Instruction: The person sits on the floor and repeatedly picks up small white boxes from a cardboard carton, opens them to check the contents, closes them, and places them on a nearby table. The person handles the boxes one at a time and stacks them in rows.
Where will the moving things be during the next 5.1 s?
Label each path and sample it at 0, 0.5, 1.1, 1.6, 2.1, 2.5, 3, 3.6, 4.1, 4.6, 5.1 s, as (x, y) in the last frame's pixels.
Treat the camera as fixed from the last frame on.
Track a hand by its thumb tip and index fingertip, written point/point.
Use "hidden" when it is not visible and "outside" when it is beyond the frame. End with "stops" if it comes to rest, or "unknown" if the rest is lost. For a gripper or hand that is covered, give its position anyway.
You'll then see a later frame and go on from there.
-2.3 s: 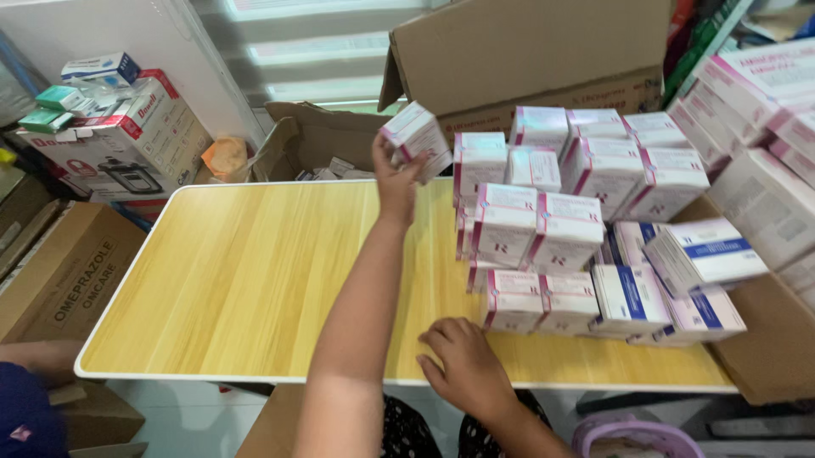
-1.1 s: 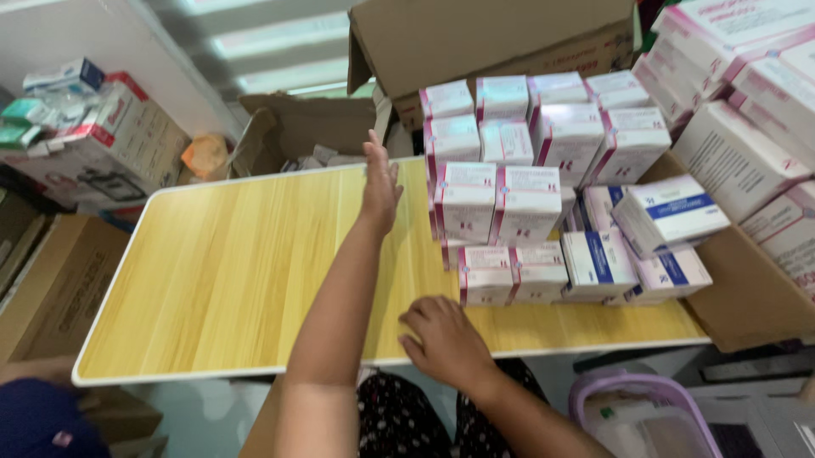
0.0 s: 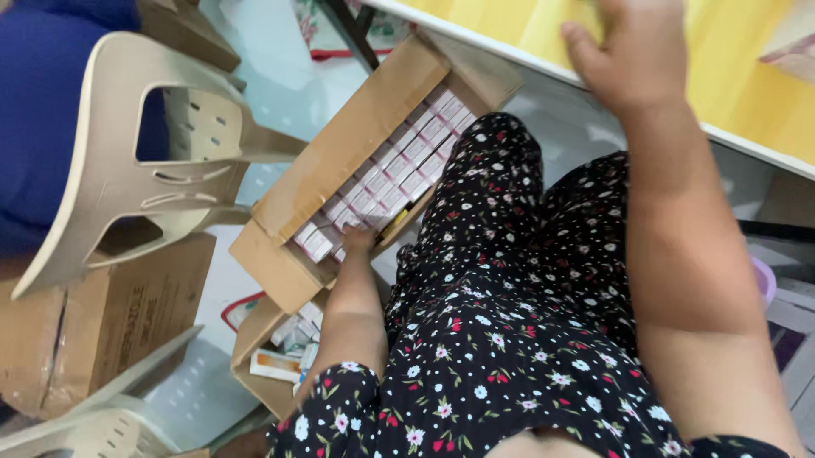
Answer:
white and pink medicine box: (318, 242) (322, 225) (322, 226) (480, 52) outside outside outside outside outside outside outside
left hand: (379, 225)/(347, 221) (362, 236)/(316, 235) (346, 224)/(318, 217) (457, 127)/(404, 68) outside outside outside outside (675, 30)/outside (690, 24)/outside (670, 32)/outside

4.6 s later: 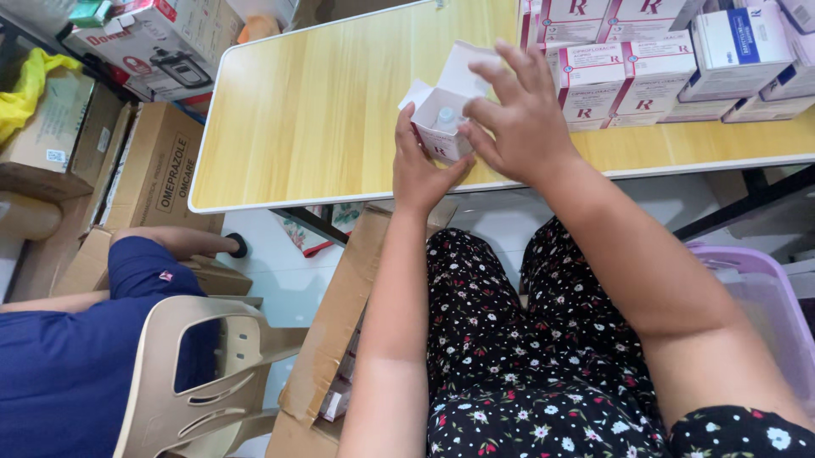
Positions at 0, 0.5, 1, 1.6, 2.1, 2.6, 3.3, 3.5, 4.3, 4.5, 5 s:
white and pink medicine box: (447, 122) (458, 122) (461, 140) (461, 126) (461, 122) (463, 119) (418, 93) (426, 46) outside stops
left hand: (473, 155)/(407, 103) (469, 162)/(425, 126) (472, 169)/(434, 152) (469, 161)/(439, 111) (467, 154)/(408, 99) (467, 156)/(417, 100) (427, 114)/(396, 63) (430, 65)/(401, 10) (470, 33)/(420, 9) (477, 56)/(442, 18) (430, 208)/(430, 181)
right hand: (464, 133)/(470, 107) (468, 162)/(485, 101) (506, 158)/(505, 137) (481, 125)/(477, 109) (462, 83)/(459, 69) (463, 131)/(461, 88) (485, 159)/(483, 152) (481, 166)/(479, 150) (472, 169)/(471, 148) (471, 162)/(470, 141) (456, 164)/(451, 145)

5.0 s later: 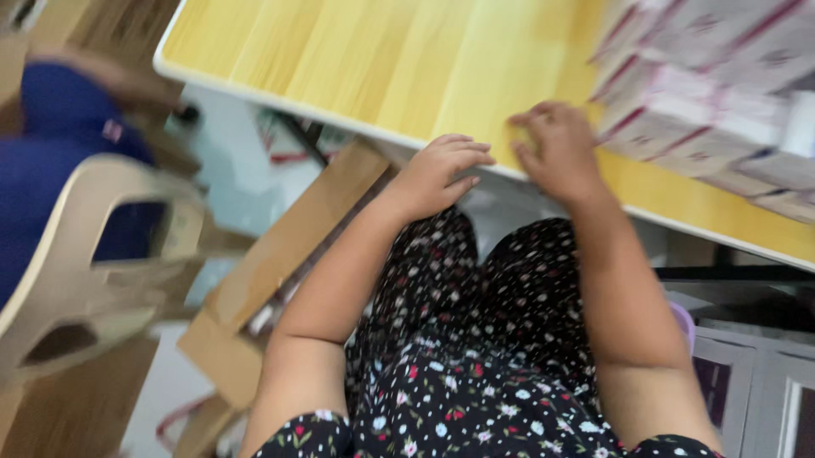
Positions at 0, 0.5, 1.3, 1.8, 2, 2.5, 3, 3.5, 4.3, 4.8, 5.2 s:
white and pink medicine box: hidden hidden hidden (295, 312) (324, 313) (442, 141) (524, 105) (517, 105) (516, 99) (525, 98) (525, 105)
left hand: (471, 181)/(482, 153) (347, 310)/(327, 308) (296, 308)/(271, 313) (293, 318)/(284, 308) (329, 330)/(310, 311) (436, 188)/(392, 160) (527, 156)/(491, 73) (514, 129)/(533, 93) (517, 133)/(499, 70) (522, 142)/(494, 85) (524, 140)/(499, 85)
right hand: (515, 145)/(517, 123) (476, 155)/(493, 120) (519, 155)/(530, 141) (481, 142)/(504, 110) (481, 142)/(504, 110) (532, 125)/(533, 107) (547, 124)/(564, 89) (534, 134)/(578, 88) (574, 122)/(603, 106) (551, 139)/(552, 105) (557, 128)/(556, 89)

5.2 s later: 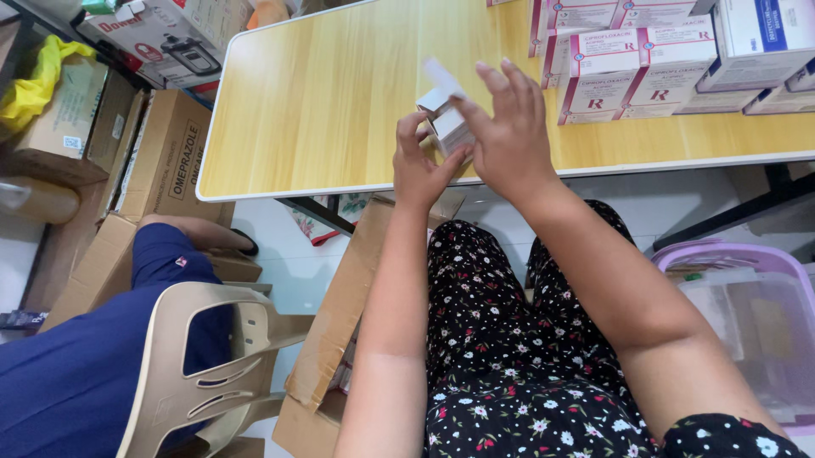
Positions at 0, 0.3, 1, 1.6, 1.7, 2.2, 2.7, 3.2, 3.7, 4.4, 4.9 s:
white and pink medicine box: (448, 121) (450, 115) (441, 117) (451, 135) (450, 133) (441, 120) (437, 120) (412, 94) outside outside outside
left hand: (468, 148)/(422, 113) (469, 147)/(424, 106) (470, 149)/(402, 99) (470, 157)/(408, 122) (470, 156)/(402, 117) (468, 150)/(416, 106) (465, 145)/(408, 105) (441, 119)/(380, 86) (501, 39)/outside (481, 30)/outside (477, 49)/outside
right hand: (481, 129)/(461, 100) (493, 113)/(468, 94) (477, 122)/(475, 113) (489, 157)/(483, 151) (485, 152)/(483, 139) (450, 128)/(458, 76) (441, 138)/(440, 120) (462, 151)/(466, 114) (477, 161)/(480, 148) (466, 162)/(467, 150) (461, 157)/(464, 145)

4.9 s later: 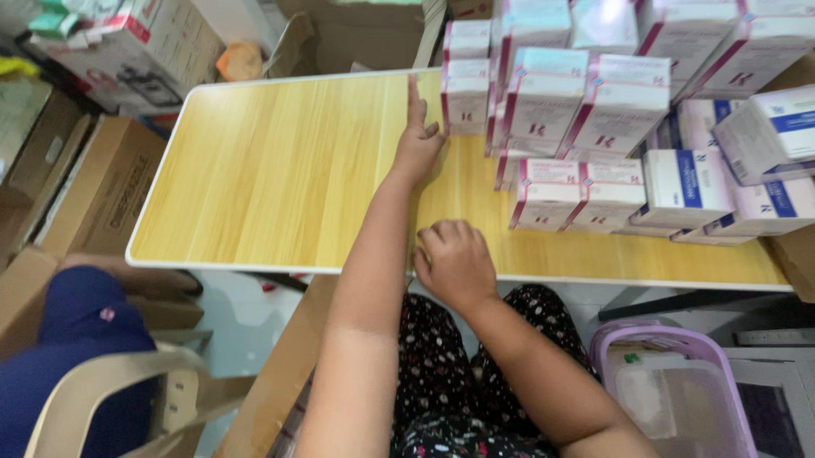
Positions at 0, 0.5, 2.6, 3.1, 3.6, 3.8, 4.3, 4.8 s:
white and pink medicine box: hidden hidden (277, 363) (340, 284) (392, 220) (388, 227) stops
left hand: (443, 141)/(418, 85) (383, 252)/(382, 222) (303, 395)/(252, 391) unknown
right hand: (420, 249)/(424, 237) (394, 253)/(388, 218) unknown

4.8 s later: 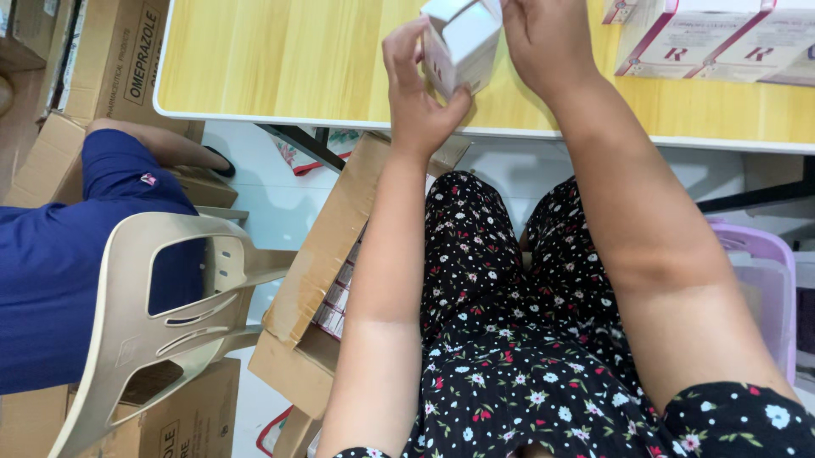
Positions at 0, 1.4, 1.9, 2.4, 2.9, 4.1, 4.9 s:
white and pink medicine box: (460, 46) (463, 54) (475, 66) (465, 54) (458, 54) (464, 30) (478, 44)
clear medicine bottle with pale blue cap: hidden (462, 57) (473, 69) (476, 66) (535, 98) (470, 30) hidden
left hand: (463, 86)/(424, 26) (486, 88)/(414, 11) (498, 98)/(441, 32) (487, 88)/(430, 36) (483, 77)/(422, 34) (487, 77)/(400, 10) (499, 85)/(436, 12)

